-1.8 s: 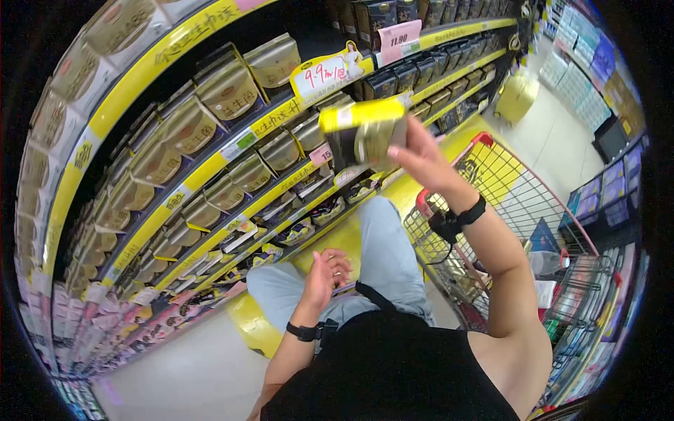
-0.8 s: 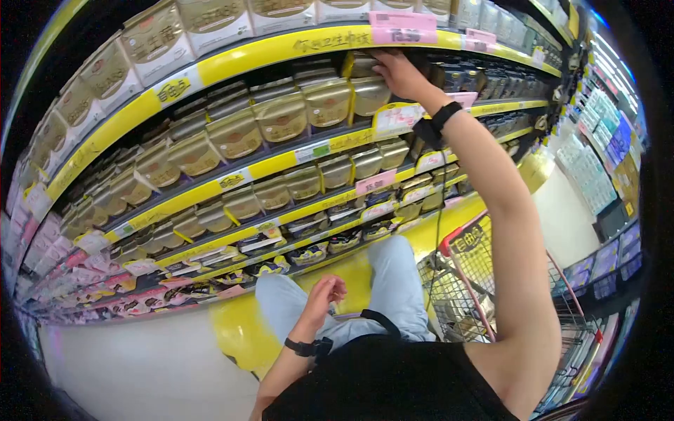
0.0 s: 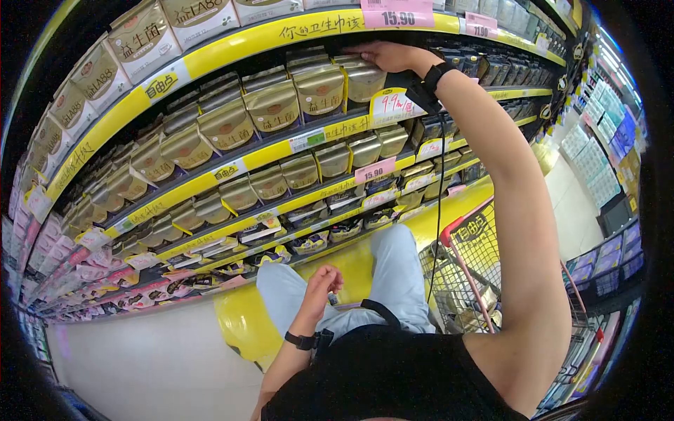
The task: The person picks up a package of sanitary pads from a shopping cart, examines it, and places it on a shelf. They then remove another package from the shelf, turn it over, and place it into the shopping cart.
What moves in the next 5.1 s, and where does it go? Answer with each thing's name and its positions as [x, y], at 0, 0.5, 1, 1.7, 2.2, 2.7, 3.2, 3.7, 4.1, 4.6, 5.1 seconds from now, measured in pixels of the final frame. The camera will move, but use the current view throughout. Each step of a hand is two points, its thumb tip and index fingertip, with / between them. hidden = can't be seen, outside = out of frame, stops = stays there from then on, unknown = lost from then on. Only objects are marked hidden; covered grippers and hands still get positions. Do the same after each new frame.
gold and navy sanitary pad pack: hidden hidden hidden [488, 239] [386, 255] [369, 243] [371, 245] [442, 79] [404, 40] [376, 45] [350, 50]
left hand: [332, 271]/[338, 276] [336, 280]/[340, 284] [364, 264]/[367, 267] [360, 270]/[363, 274] [380, 273]/[374, 252] [373, 267]/[349, 238] unknown
right hand: [361, 53]/[345, 52] [490, 114]/[473, 115] [465, 271]/[459, 276] [493, 206]/[484, 215] [394, 227]/[389, 223] [399, 209]/[412, 213] [377, 242]/[375, 219] [450, 98]/[464, 71] [409, 54]/[412, 33] [368, 58]/[374, 58] [357, 48]/[353, 31]

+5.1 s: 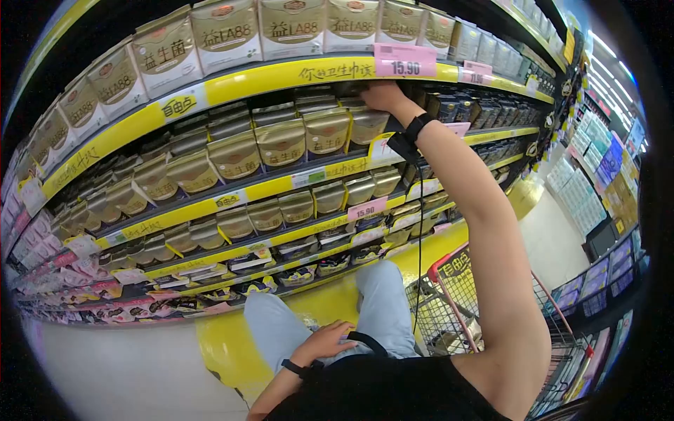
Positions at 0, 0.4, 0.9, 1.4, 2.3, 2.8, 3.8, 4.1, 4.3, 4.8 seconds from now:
gold and navy sanitary pad pack: [355, 93] [346, 95] [369, 88] [384, 85] [342, 93] hidden hidden hidden hidden hidden
gold and navy sanitary pad pack: hidden hidden hidden hidden hidden hidden [514, 348] [508, 298] [450, 268] [341, 289]
left hand: [355, 344]/[352, 326] [351, 339]/[346, 318] [352, 341]/[349, 323] [355, 345]/[352, 326] [348, 343]/[343, 326] [361, 352]/[361, 336] [377, 350]/[382, 336] [380, 343]/[384, 331] [376, 325]/[381, 314] [340, 309]/[317, 287]
right hand: [361, 91]/[359, 74] [353, 97]/[354, 85] [369, 77]/[369, 67] [380, 73]/[379, 61] [344, 94]/[346, 86] [471, 145]/[460, 148] [517, 357]/[525, 357] [512, 302]/[519, 282] [458, 288]/[456, 262] [366, 290]/[357, 259]

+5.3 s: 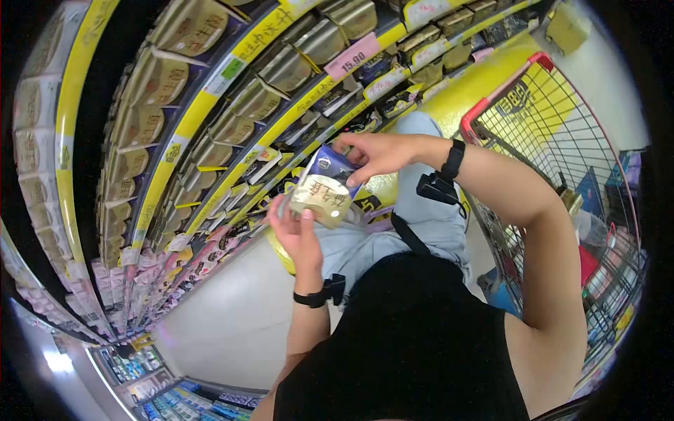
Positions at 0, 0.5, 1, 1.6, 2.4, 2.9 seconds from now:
gold and navy sanitary pad pack: [324, 186] [316, 182] [299, 175] [319, 182] [341, 91] outside
left hand: [307, 209]/[281, 194] [311, 203]/[276, 177] [285, 199]/[255, 184] [308, 192]/[293, 175] [325, 206]/[314, 194] [334, 218]/[326, 207]
right hand: [350, 185]/[337, 162] [338, 146]/[338, 175] [338, 172]/[327, 170] [357, 216]/[329, 178] [355, 99]/[346, 47] outside

